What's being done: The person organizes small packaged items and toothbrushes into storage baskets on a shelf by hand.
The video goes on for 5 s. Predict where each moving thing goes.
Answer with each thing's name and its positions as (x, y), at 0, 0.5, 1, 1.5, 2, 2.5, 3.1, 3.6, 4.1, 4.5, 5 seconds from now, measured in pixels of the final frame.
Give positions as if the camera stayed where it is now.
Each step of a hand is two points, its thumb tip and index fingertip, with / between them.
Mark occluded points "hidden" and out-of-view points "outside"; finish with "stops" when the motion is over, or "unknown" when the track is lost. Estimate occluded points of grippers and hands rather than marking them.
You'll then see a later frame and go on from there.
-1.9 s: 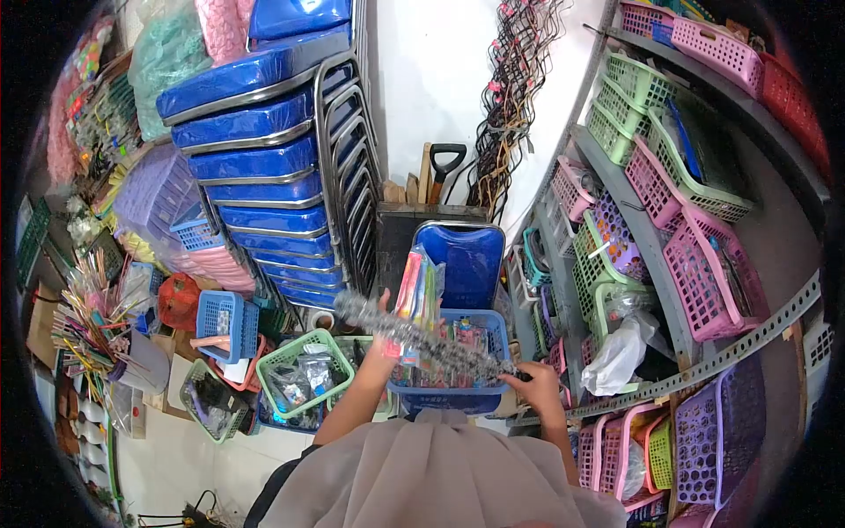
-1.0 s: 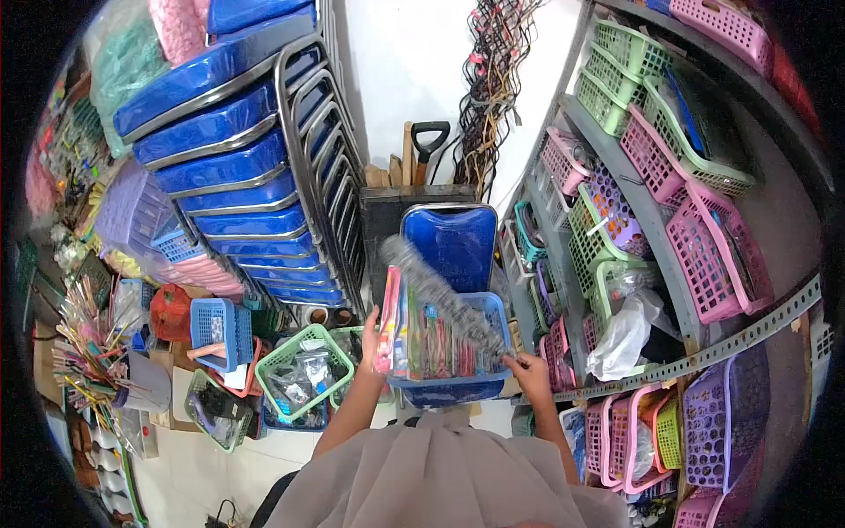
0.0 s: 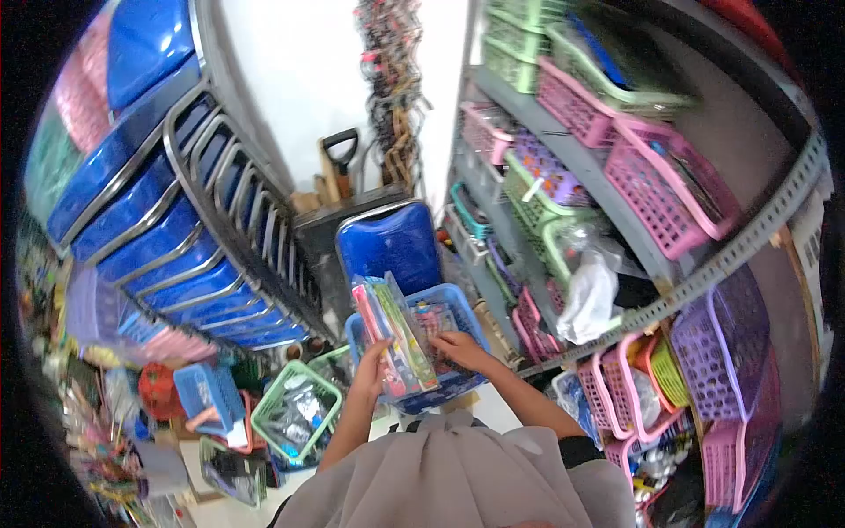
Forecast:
grey fluffy duster: (425, 338) (424, 343) (424, 343) (424, 343) (424, 343) (424, 343) (424, 343) (424, 343) (424, 343) (400, 331) (407, 309)
bunch of multicolored toothbrush packs: (393, 335) (528, 307) (714, 141) (675, 147) (681, 162) (677, 164) (675, 167) (679, 173) (685, 179) stops
left hand: (385, 342)/(392, 340) (517, 323)/(522, 311) (648, 227)/(657, 195) (661, 196)/(671, 162) (654, 191)/(670, 161) (653, 185)/(670, 161) (654, 185)/(670, 162) (648, 189)/(662, 159) (479, 252)/(483, 231) (402, 356)/(400, 348) (415, 364)/(415, 359)
right hand: (432, 343)/(433, 342) (530, 339)/(532, 316) (711, 193)/(724, 182) (685, 162)/(694, 157) (668, 183)/(667, 183) (677, 183)/(678, 177) (671, 189)/(668, 185) (681, 135)/(687, 132) (497, 261)/(500, 257) (443, 361)/(447, 354) (444, 358)/(447, 352)

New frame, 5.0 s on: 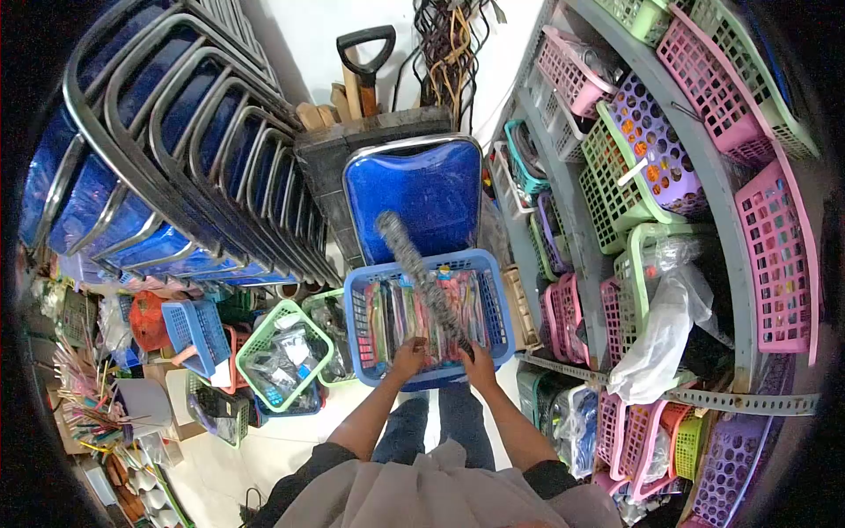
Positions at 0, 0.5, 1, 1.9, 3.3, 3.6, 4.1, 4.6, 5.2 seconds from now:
grey fluffy duster: (425, 281) (464, 272) (462, 273) (533, 299) (561, 370) (515, 371) (497, 369) (467, 382) (484, 369)
bunch of pink and green toothbrush packs: hidden hidden (424, 313) (409, 338) (471, 386) (454, 377) (435, 371) (432, 358) (441, 359)
left hand: (422, 347)/(424, 338) (448, 334)/(434, 318) (445, 335)/(430, 329) (421, 377)/(405, 332) (452, 425)/(465, 370) (405, 380)/(437, 377) (386, 360)/(418, 362) (388, 353)/(422, 345) (403, 360)/(441, 356)
right hand: (459, 352)/(464, 342) (469, 348)/(478, 347) (466, 349)/(478, 345) (521, 385)/(538, 374) (566, 432)/(581, 431) (543, 437)/(560, 432) (531, 438)/(547, 431) (529, 441)/(538, 433) (526, 437)/(541, 425)

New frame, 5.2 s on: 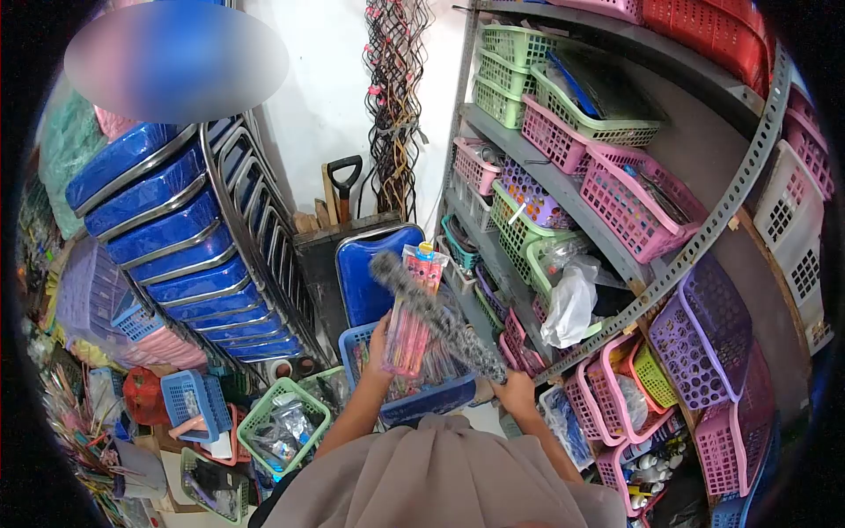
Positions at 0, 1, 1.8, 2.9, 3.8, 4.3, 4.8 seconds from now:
grey fluffy duster: (440, 318) (438, 357) (465, 297) (454, 306) (445, 328) (451, 315) (450, 317)
bunch of pink and green toothbrush packs: (413, 312) (439, 287) (456, 291) (443, 309) (441, 296) (431, 297) (422, 294)
left hand: (393, 315)/(413, 310) (429, 290)/(449, 284) (440, 324)/(440, 306) (427, 342)/(427, 320) (424, 345)/(426, 317) (398, 306)/(420, 307) (392, 307)/(414, 303)
right hand: (493, 387)/(501, 378) (512, 380)/(520, 370) (527, 345)/(536, 337) (515, 367)/(521, 361) (510, 381)/(516, 376) (504, 382)/(514, 379) (503, 385)/(510, 378)

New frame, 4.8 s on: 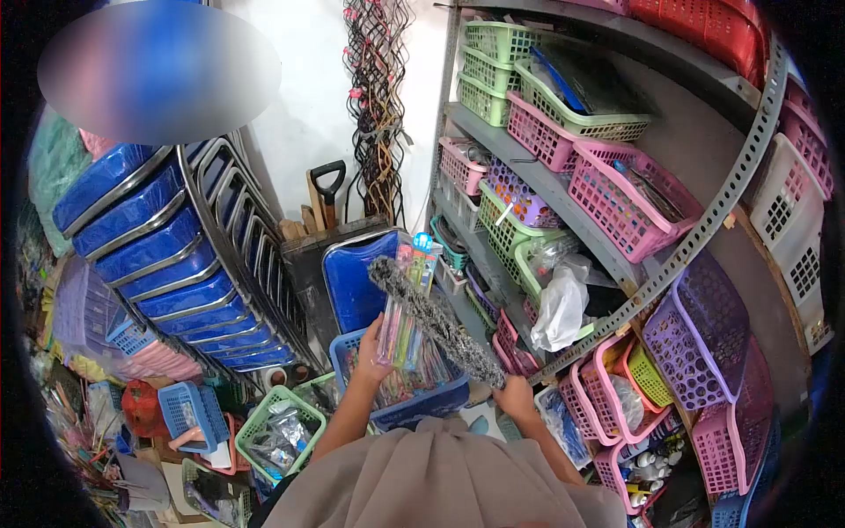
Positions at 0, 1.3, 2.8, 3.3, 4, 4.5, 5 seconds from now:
grey fluffy duster: (437, 323) (459, 314) (400, 322) stops
bunch of pink and green toothbrush packs: (407, 302) (387, 303) (430, 298) (555, 249) (635, 131) (655, 157) (657, 180)
left hand: (377, 317)/(399, 312) (365, 316)/(392, 306) (422, 311)/(426, 298) (548, 260)/(552, 242) (604, 191)/(612, 164) stops
right hand: (494, 391)/(501, 383) (485, 386)/(490, 380) (512, 288)/(475, 292) (571, 266)/(568, 253) (651, 148)/(660, 139) (661, 166)/(665, 163) (664, 175)/(669, 173)

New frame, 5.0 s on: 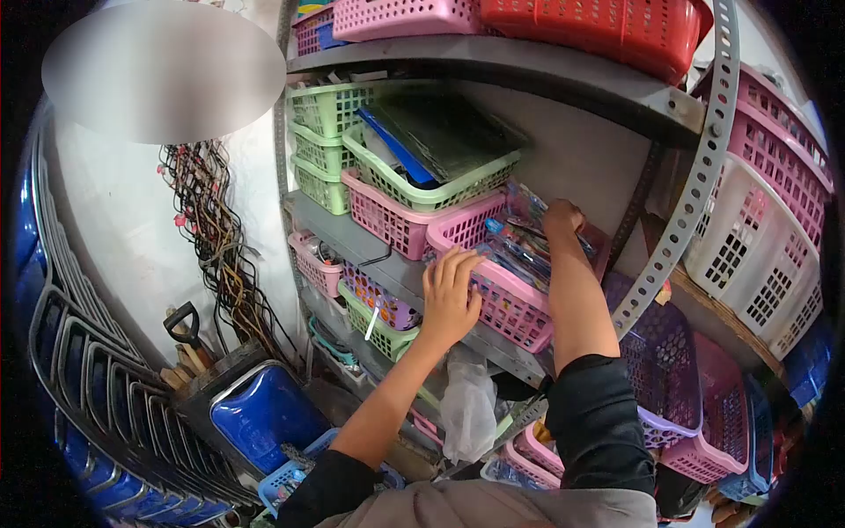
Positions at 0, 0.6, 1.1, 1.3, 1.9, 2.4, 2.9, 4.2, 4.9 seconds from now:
grey fluffy duster: (306, 473) (306, 473) (306, 473) (306, 473) (306, 473) (306, 473) (306, 473) (353, 447) (357, 437)
bunch of pink and green toothbrush packs: (541, 215) (519, 234) (509, 242) (509, 241) (510, 241) (535, 241) stops
left hand: (474, 290)/(480, 258) (475, 288)/(482, 257) (475, 289)/(483, 260) (475, 290)/(482, 259) (472, 294)/(481, 259) (422, 325)/(418, 309) (303, 482)/(301, 485) (340, 508)/(322, 509) (318, 519)/(311, 513)
right hand: (552, 220)/(557, 214) (531, 270)/(538, 259) (505, 258)/(521, 244) (513, 259)/(525, 239) (516, 238)/(518, 230) (388, 299)/(393, 288) (352, 487)/(353, 481) (378, 484)/(389, 486) (383, 485)/(392, 489)

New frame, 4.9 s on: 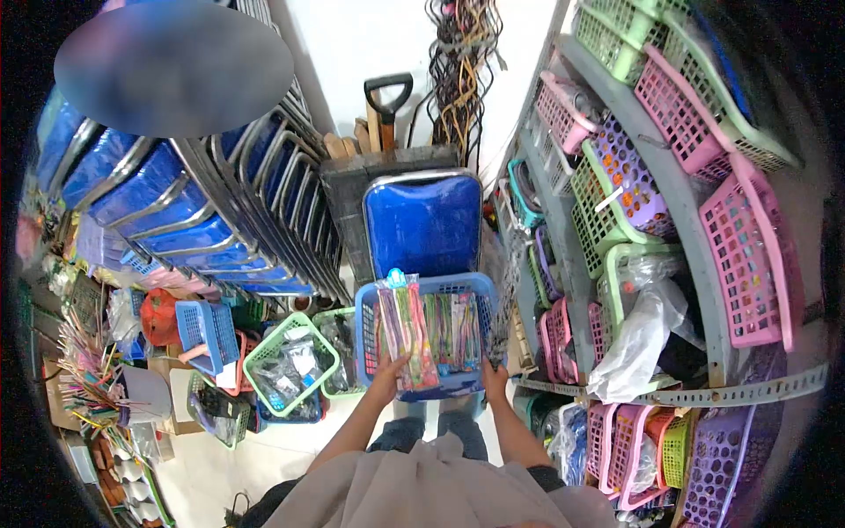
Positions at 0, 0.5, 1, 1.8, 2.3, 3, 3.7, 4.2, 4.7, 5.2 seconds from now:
grey fluffy duster: (499, 297) (538, 304) (521, 300) (470, 317) (440, 343) (501, 310) (452, 336) (490, 322) (445, 345) (507, 304)
bunch of red and green toothbrush packs: (405, 331) (419, 328) (445, 367) (430, 355) (439, 354) (434, 376) (448, 344) (456, 348) (456, 323) (446, 350)
left hand: (406, 357)/(401, 345) (429, 378)/(433, 358) (423, 394)/(425, 378) (404, 386)/(409, 367) (403, 393)/(405, 376) (414, 403)/(420, 385) (401, 375)/(420, 352) (390, 327)/(439, 332) (385, 320)/(422, 317) (392, 331)/(443, 334)
right hand: (483, 358)/(486, 367) (518, 386)/(525, 381) (546, 409)/(557, 393) (523, 417)/(533, 402) (516, 420)/(529, 405) (524, 419)/(535, 407) (515, 429)/(527, 414) (513, 434)/(524, 417) (522, 432)/(531, 416) (553, 416)/(565, 400)

